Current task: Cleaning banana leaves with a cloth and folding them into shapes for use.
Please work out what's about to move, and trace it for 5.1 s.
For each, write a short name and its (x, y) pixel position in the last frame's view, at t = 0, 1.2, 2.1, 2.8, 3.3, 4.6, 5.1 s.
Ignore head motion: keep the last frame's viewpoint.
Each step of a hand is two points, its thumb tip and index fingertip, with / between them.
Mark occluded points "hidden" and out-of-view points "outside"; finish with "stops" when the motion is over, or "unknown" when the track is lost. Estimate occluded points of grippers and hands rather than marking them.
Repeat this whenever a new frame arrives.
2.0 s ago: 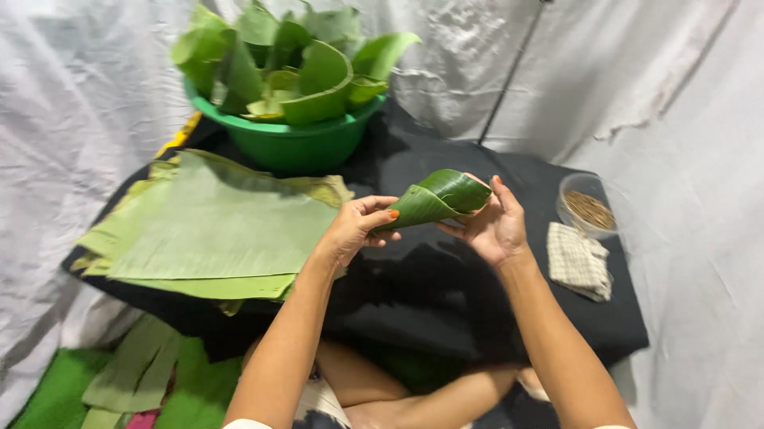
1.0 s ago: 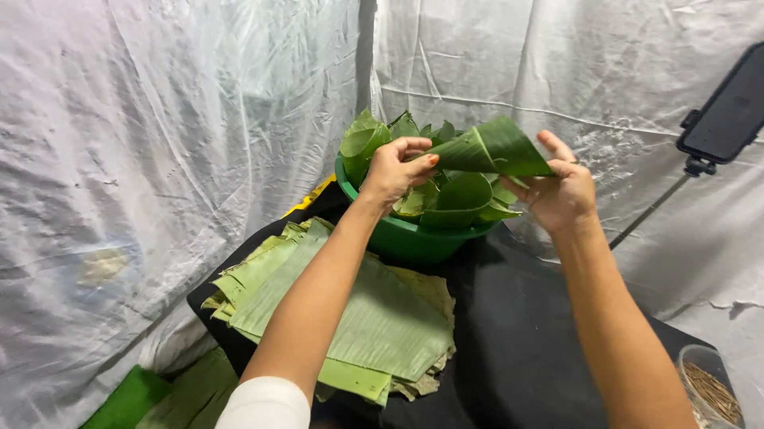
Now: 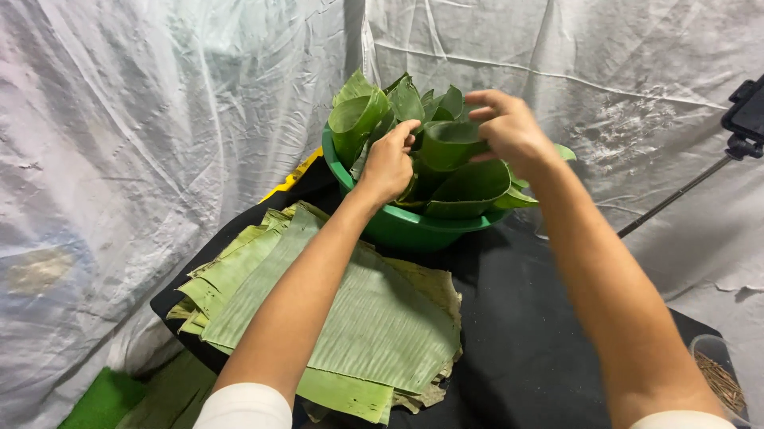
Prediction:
rolled banana leaf cone: (450, 145) (478, 151) hidden hidden hidden hidden hidden
flat tapered banana leaf piece: (340, 307) (339, 300) (348, 286) (514, 331) (568, 348) (570, 345) (571, 341)
white checked cloth: outside outside outside outside outside (616, 376) (508, 289)
left hand: (400, 154)/(417, 122) (299, 248)/(302, 233) (266, 260)/(272, 246) (429, 306)/(433, 299) (475, 310)/(483, 308) (484, 332)/(492, 311) (483, 333)/(489, 311)
right hand: (485, 137)/(468, 92) (401, 294)/(395, 270) (454, 299)/(459, 293) (615, 353)/(620, 344) (679, 385)/(669, 369) (631, 400)/(606, 369) (514, 301)/(494, 283)

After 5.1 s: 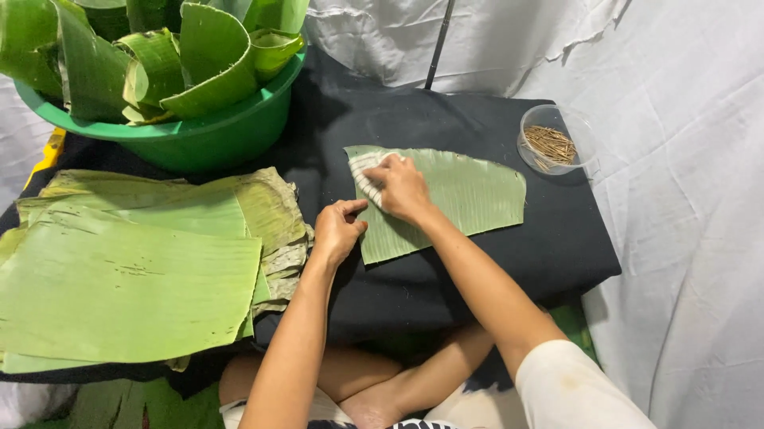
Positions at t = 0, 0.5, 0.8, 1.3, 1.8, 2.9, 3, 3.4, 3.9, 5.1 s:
white checked cloth: (374, 175) (506, 180) (392, 213) (515, 197) (421, 196) (507, 175) (487, 176) (418, 202) (435, 195) (500, 169)
right hand: (386, 185)/(362, 176) (516, 189)/(498, 174) (410, 225)/(380, 215) (527, 210)/(508, 193) (438, 213)/(414, 200) (517, 189)/(500, 172) (495, 191)/(477, 176) (426, 221)/(407, 204) (434, 208)/(420, 193) (514, 183)/(491, 168)

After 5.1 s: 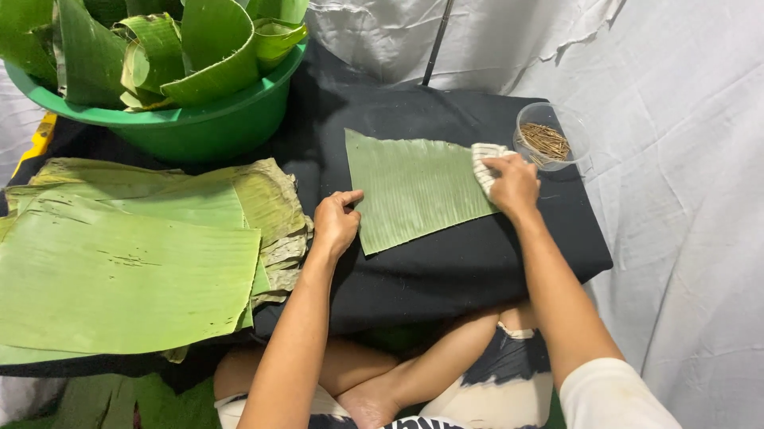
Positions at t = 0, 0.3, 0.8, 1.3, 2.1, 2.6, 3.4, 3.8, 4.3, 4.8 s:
white checked cloth: (491, 166) (382, 162) (480, 168) (437, 193) (437, 185) (470, 193) (470, 193) (470, 193) (482, 186) (376, 171)
left hand: (356, 215)/(362, 191) (356, 216)/(363, 194) (354, 216)/(362, 193) (354, 217)/(361, 194) (355, 220)/(360, 196) (355, 219)/(361, 196) (354, 223)/(359, 199) (405, 211)/(410, 192) (507, 218)/(503, 188) (408, 192)/(397, 172)
right hand: (504, 180)/(481, 165) (400, 175)/(377, 165) (488, 183)/(469, 166) (442, 210)/(428, 194) (445, 199)/(428, 186) (519, 191)/(525, 173) (494, 190)/(508, 180) (512, 192)/(507, 185) (518, 198)/(509, 187) (520, 198)/(512, 186)

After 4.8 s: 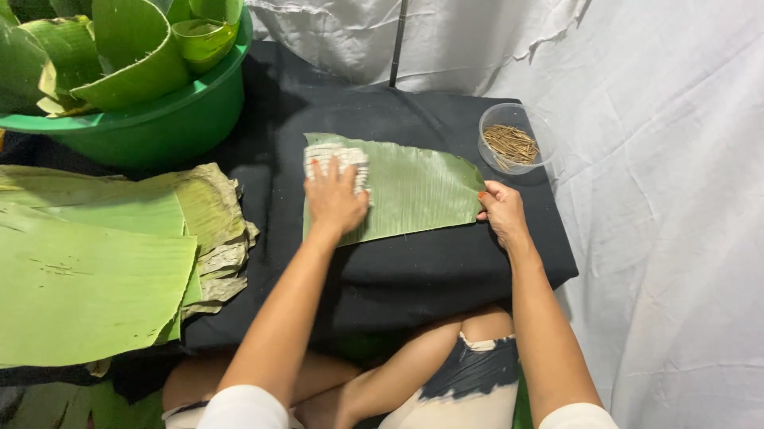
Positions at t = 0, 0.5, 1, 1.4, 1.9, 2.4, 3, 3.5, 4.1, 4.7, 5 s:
flat tapered banana leaf piece: (388, 187) (384, 188) (386, 186) (390, 185) (385, 186) (389, 185) (389, 184) (386, 183) (381, 189) (381, 187) (368, 184)
white checked cloth: (337, 172) (396, 171) (423, 183) (344, 201) (432, 199) (330, 199) (346, 178) (410, 174) (408, 178) (450, 176) (471, 189)
left hand: (365, 193)/(354, 172) (412, 195)/(411, 173) (437, 211)/(438, 189) (365, 225)/(360, 202) (448, 230)/(446, 205) (359, 220)/(349, 196) (368, 197)/(361, 174) (433, 199)/(428, 172) (329, 219)/(306, 176) (306, 213)/(315, 202) (287, 198)/(294, 190)
right hand: (481, 197)/(474, 185) (481, 197)/(472, 187) (482, 196)/(474, 185) (482, 197)/(474, 186) (482, 196)/(473, 184) (481, 198)/(472, 187) (481, 198)/(472, 186) (482, 196)/(473, 184) (430, 185)/(427, 175) (445, 205)/(433, 193) (492, 208)/(484, 202)

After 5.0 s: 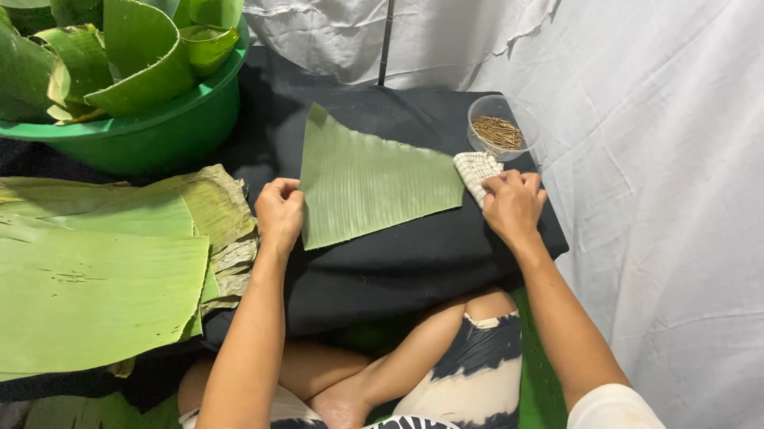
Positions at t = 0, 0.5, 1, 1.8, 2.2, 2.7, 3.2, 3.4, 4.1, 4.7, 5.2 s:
flat tapered banana leaf piece: (374, 179) (354, 176) (357, 179) (376, 139) (370, 151) (384, 178) (382, 177) (380, 178) (390, 197) (387, 202) (386, 202)
white checked cloth: (480, 174) (472, 182) (472, 182) (472, 182) (472, 182) (472, 182) (472, 182) (472, 182) (472, 182) (472, 165) (448, 174)
left hand: (296, 198)/(302, 189) (273, 200)/(281, 187) (287, 203)/(275, 171) (293, 183)/(290, 165) (292, 184)/(286, 163) (317, 195)/(311, 175) (329, 204)/(300, 181) (333, 212)/(307, 178) (310, 178)/(312, 163) (310, 199)/(310, 167) (314, 198)/(309, 170)
right hand: (493, 196)/(484, 190) (440, 183)/(449, 161) (437, 175)/(458, 153) (460, 156)/(469, 144) (462, 155)/(467, 146) (463, 163)/(469, 154) (463, 174)/(462, 165) (460, 175)/(462, 169) (473, 158)/(472, 148) (482, 182)/(475, 162) (468, 173)/(451, 161)

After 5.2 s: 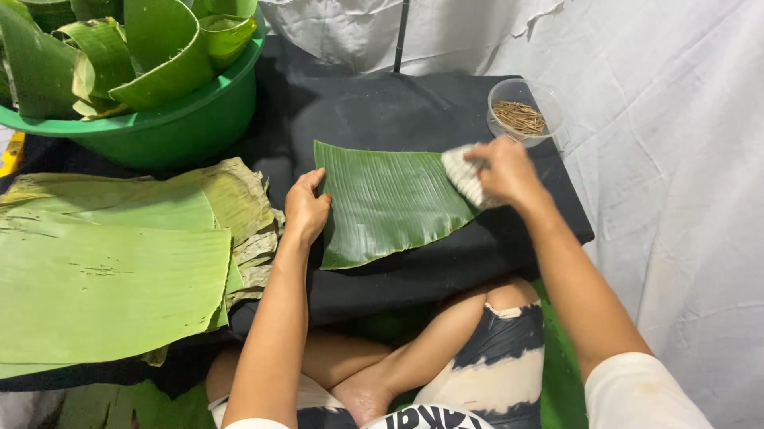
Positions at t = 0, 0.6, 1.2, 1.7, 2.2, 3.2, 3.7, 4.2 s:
white checked cloth: (470, 174) (403, 181) (361, 177) (371, 208) (468, 192) (410, 193) (410, 193) (445, 183)
left hand: (328, 198)/(322, 170) (330, 202)/(324, 173) (328, 205)/(326, 175) (330, 207)/(325, 176) (330, 206)/(325, 176) (329, 209)/(323, 179) (341, 200)/(337, 178) (466, 208)/(462, 179)
right hand: (483, 170)/(466, 158) (412, 193)/(400, 178) (370, 188)/(356, 174) (382, 225)/(363, 209) (472, 202)/(460, 185) (469, 175)/(461, 155) (492, 190)/(487, 178) (495, 189)/(487, 177)

